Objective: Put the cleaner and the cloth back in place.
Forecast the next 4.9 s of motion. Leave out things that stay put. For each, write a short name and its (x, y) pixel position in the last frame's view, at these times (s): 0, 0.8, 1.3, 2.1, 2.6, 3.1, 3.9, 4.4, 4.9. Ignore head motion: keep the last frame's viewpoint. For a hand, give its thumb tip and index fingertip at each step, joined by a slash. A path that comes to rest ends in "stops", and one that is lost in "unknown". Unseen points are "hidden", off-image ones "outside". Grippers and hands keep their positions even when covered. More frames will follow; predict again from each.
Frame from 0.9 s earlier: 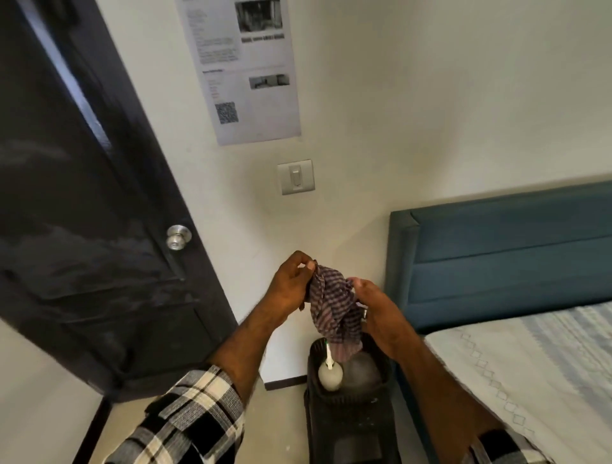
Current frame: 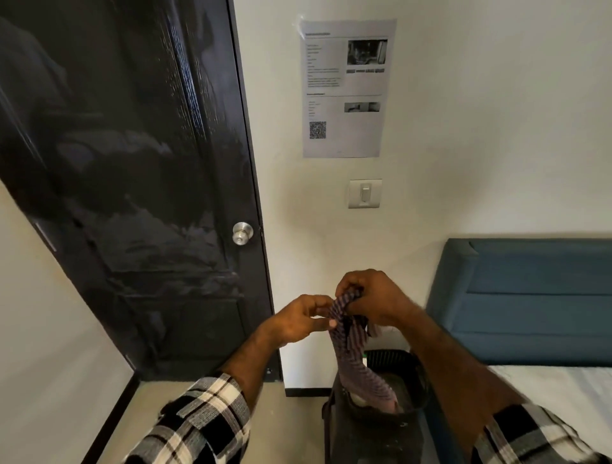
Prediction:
purple checkered cloth: (356, 354) (323, 330) (331, 314) (328, 330) (337, 349) (305, 323) (315, 338) (319, 328) (307, 331)
left hand: (336, 323)/(340, 312) (280, 329)/(280, 335) (244, 304)/(245, 306) (325, 298)/(327, 295) (329, 293)/(331, 297) (286, 263)/(288, 271) (283, 283)/(289, 292) (279, 291)/(281, 301) (259, 298)/(263, 304)
right hand: (353, 310)/(340, 299) (364, 278)/(369, 276) (417, 288)/(412, 286) (346, 304)/(336, 294) (330, 299)/(335, 297) (333, 343)/(331, 332) (343, 319)/(371, 321) (365, 298)/(372, 312) (356, 307)/(346, 309)

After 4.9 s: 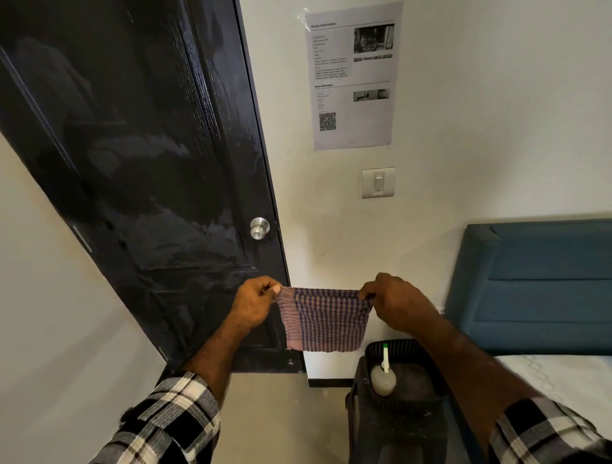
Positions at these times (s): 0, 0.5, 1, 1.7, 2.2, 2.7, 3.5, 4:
purple checkered cloth: (324, 319) (322, 318) (340, 334) (339, 325) (335, 321) (357, 333) (436, 406) (426, 386)
left hand: (276, 288)/(281, 293) (269, 285)/(276, 290) (311, 298)/(316, 301) (335, 293)/(329, 290) (321, 283)/(326, 283) (337, 308)/(339, 305) (420, 391)/(420, 389) (410, 366)/(407, 365)
right hand: (372, 295)/(362, 297) (369, 299)/(366, 295) (352, 299)/(355, 296) (355, 294)/(345, 276) (342, 306)/(342, 279) (378, 313)/(375, 310) (451, 391)/(453, 393) (435, 368)/(436, 366)

